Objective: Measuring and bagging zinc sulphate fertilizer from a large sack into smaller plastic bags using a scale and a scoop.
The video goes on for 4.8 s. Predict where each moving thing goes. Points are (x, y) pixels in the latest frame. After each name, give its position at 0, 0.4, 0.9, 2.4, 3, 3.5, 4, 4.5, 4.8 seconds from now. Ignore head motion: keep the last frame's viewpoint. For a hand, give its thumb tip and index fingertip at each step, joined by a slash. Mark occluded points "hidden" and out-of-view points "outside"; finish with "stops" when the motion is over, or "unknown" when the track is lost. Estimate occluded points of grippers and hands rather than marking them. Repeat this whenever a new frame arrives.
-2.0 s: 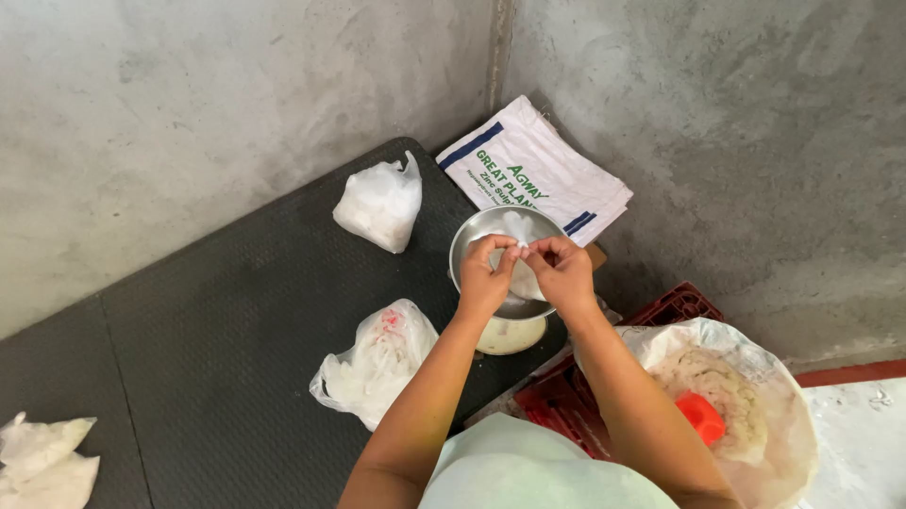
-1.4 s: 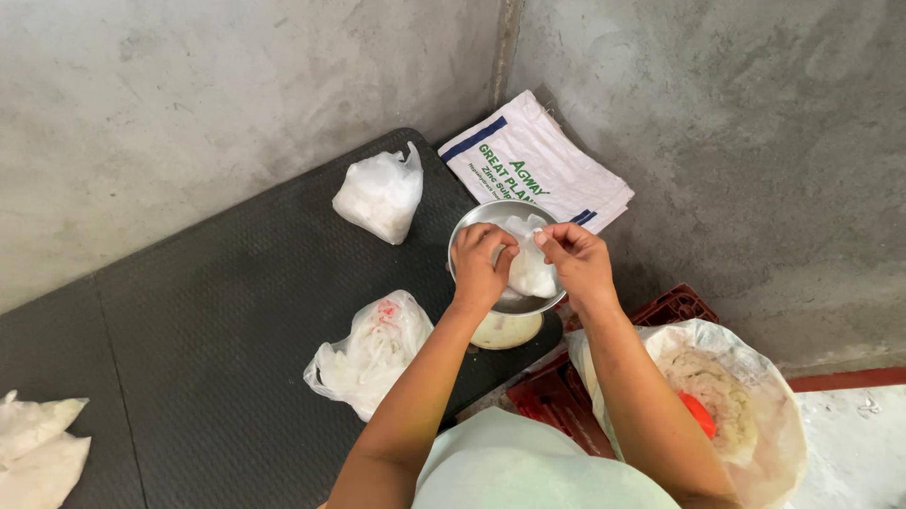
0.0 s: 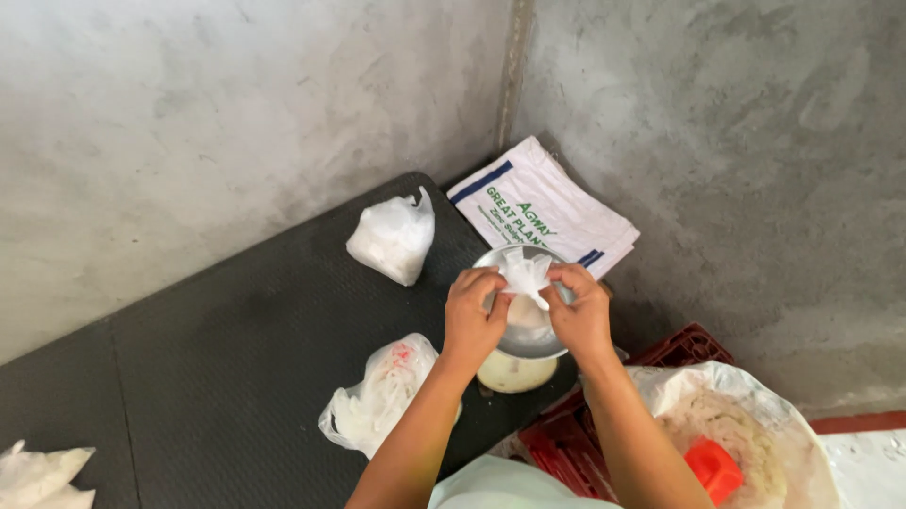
small filled plastic bag of fertilizer: (525, 293) (482, 305) (393, 394) outside outside outside outside outside outside
left hand: (506, 294)/(502, 287) (461, 319)/(452, 315) (359, 450)/(350, 451) outside outside outside outside outside outside
right hand: (544, 286)/(547, 275) (494, 301)/(487, 294) (395, 381)/(386, 380) outside outside outside outside outside outside

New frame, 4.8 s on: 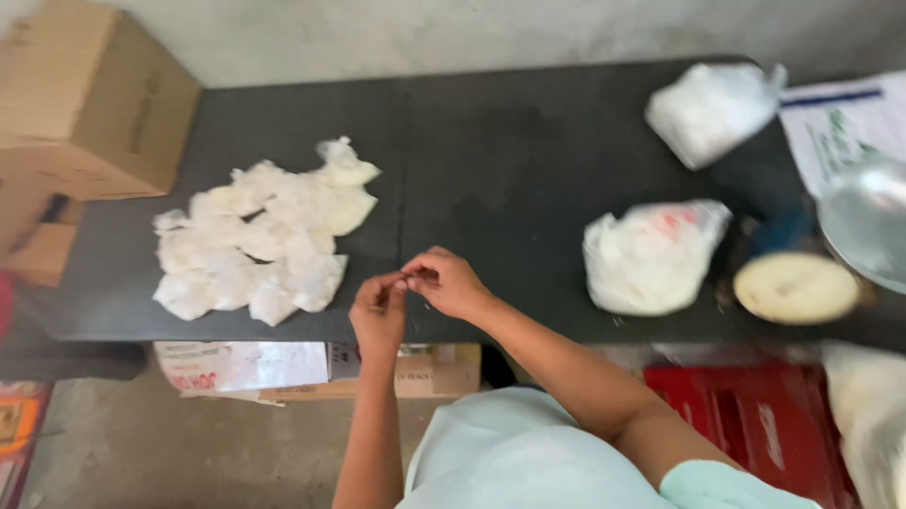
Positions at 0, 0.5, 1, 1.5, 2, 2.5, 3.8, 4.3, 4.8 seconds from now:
left hand: (400, 283)/(399, 278) (463, 317)/(464, 313) (548, 319)/(549, 314) (641, 291)/(640, 284) (605, 227)/(605, 210) (586, 228)/(582, 207) (609, 195)/(609, 198) (679, 223)/(660, 218) (623, 235)/(618, 229)
right hand: (407, 282)/(406, 272) (472, 323)/(471, 310) (561, 337)/(560, 313) (648, 310)/(647, 288) (670, 256)/(671, 236) (661, 239)/(662, 221) (751, 228)/(762, 212) (684, 228)/(681, 222) (711, 222)/(705, 212)

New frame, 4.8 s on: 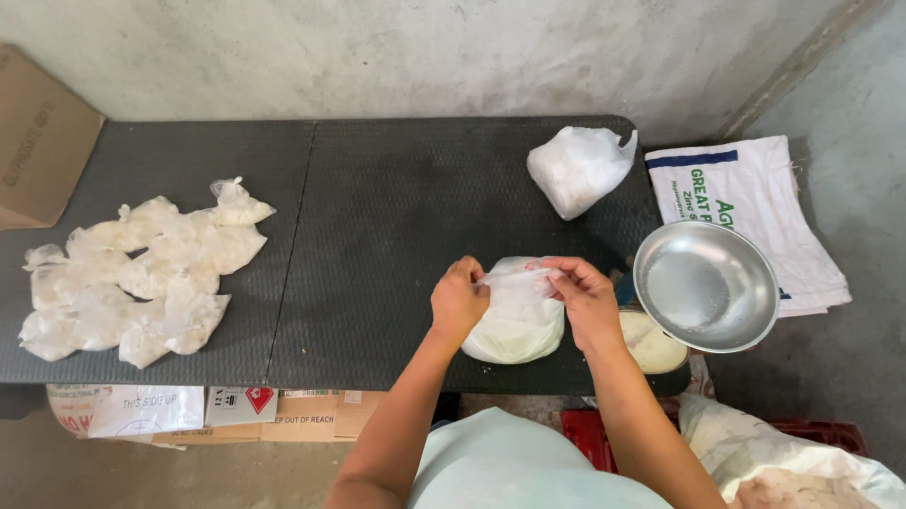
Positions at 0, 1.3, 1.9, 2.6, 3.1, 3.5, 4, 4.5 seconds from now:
clear open plastic bag: (518, 290) (533, 282) (533, 299) (536, 285) (520, 273) (520, 287) (527, 272) (526, 264)
left hand: (483, 283)/(478, 278) (495, 273)/(492, 270) (507, 293)/(510, 270) (503, 292)/(518, 271) (478, 279)/(495, 250) (480, 285)/(487, 273) (499, 265)/(488, 261) (483, 272)/(491, 255)
right hand: (552, 275)/(547, 265) (586, 285)/(578, 284) (565, 295)/(562, 290) (538, 300)/(584, 243) (565, 298)/(547, 289) (559, 309)/(554, 285) (566, 295)/(562, 270) (561, 285)/(558, 265)

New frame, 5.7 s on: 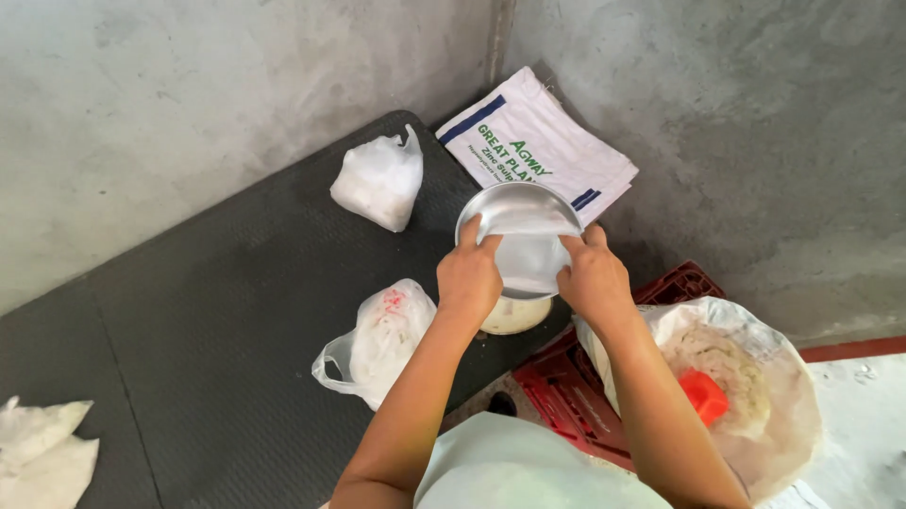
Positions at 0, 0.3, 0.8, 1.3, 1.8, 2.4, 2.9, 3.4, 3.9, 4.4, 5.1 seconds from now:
clear open plastic bag: (528, 254) (521, 251) (517, 257) (522, 273) stops
red plastic scoop: (702, 397) (702, 397) (702, 397) (702, 397) (737, 447) (703, 441) (684, 436) (670, 414) (668, 399) (701, 418) (704, 390)
left hand: (486, 263)/(496, 241) (494, 273)/(504, 244) (514, 287)/(507, 255) (585, 354)/(603, 314) (678, 414)/(695, 376) (671, 373)/(668, 329) (658, 357)/(662, 322) (660, 357)/(663, 325) (656, 359)/(661, 329) (688, 363)/(696, 321) (653, 325)/(657, 287)
right hand: (569, 269)/(562, 238) (565, 266)/(540, 234) (551, 275)/(543, 244) (600, 345)/(607, 320) (719, 435)/(737, 417) (697, 443)/(754, 429) (682, 449)/(703, 456) (663, 430)/(682, 441) (662, 412)/(677, 422) (696, 436)/(714, 446) (714, 423)/(732, 424)

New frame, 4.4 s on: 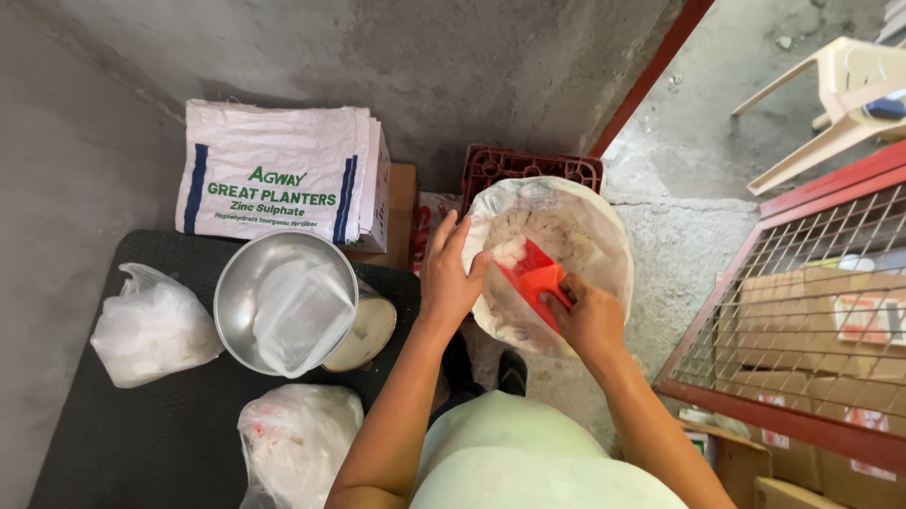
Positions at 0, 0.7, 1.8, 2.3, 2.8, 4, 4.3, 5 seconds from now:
red plastic scoop: (538, 279) (477, 298) (299, 310) (437, 300) (568, 284) (549, 278) (532, 267) (529, 262)
left hand: (488, 256)/(466, 218) (390, 296)/(360, 267) (268, 341)/(258, 308) (321, 326)/(310, 293) (466, 288)/(447, 253) (479, 279)/(457, 279) (483, 280)/(459, 239) (476, 277)/(459, 239)
right hand: (545, 296)/(563, 289) (501, 323)/(515, 309) (311, 318)/(317, 302) (453, 315)/(469, 310) (578, 306)/(600, 300) (559, 293)/(574, 287) (536, 278)/(551, 273) (536, 273)/(551, 268)

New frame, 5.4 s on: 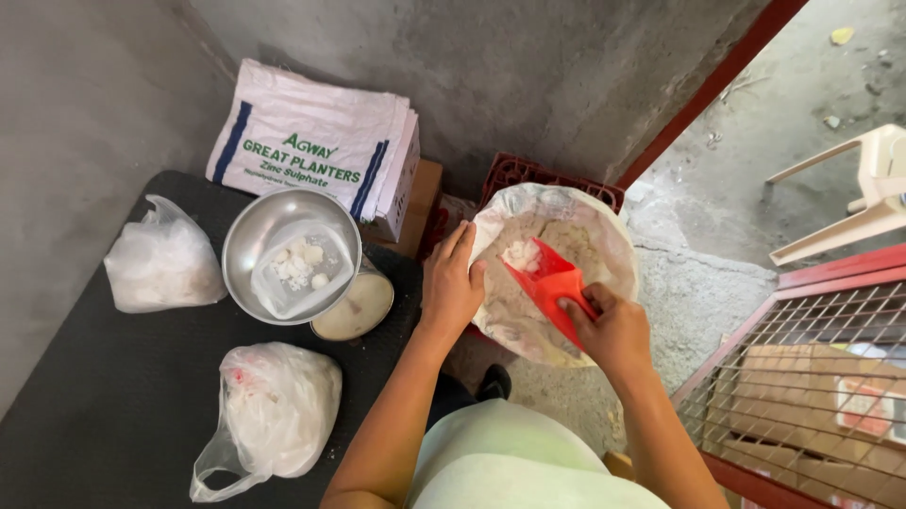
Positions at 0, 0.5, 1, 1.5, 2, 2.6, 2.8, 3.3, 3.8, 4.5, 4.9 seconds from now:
red plastic scoop: (551, 284) (518, 279) (361, 297) (303, 288) (450, 294) (555, 330) (551, 322) (531, 304) (529, 284) stops
left hand: (483, 263)/(471, 224) (441, 263)/(431, 226) (287, 314)/(275, 287) (271, 308)/(259, 276) (311, 306)/(302, 279) (466, 322)/(458, 271) (473, 316)/(458, 260) (477, 315)/(460, 257) (477, 317)/(463, 259) stops
right hand: (564, 302)/(581, 298) (537, 305)/(555, 295) (380, 313)/(398, 287) (319, 295)/(331, 272) (475, 304)/(489, 306) (560, 334)/(581, 335) (558, 327)/(575, 325) (537, 312)/(552, 312) (535, 298)/(548, 294) (529, 293)/(543, 293) (534, 296)/(550, 296)

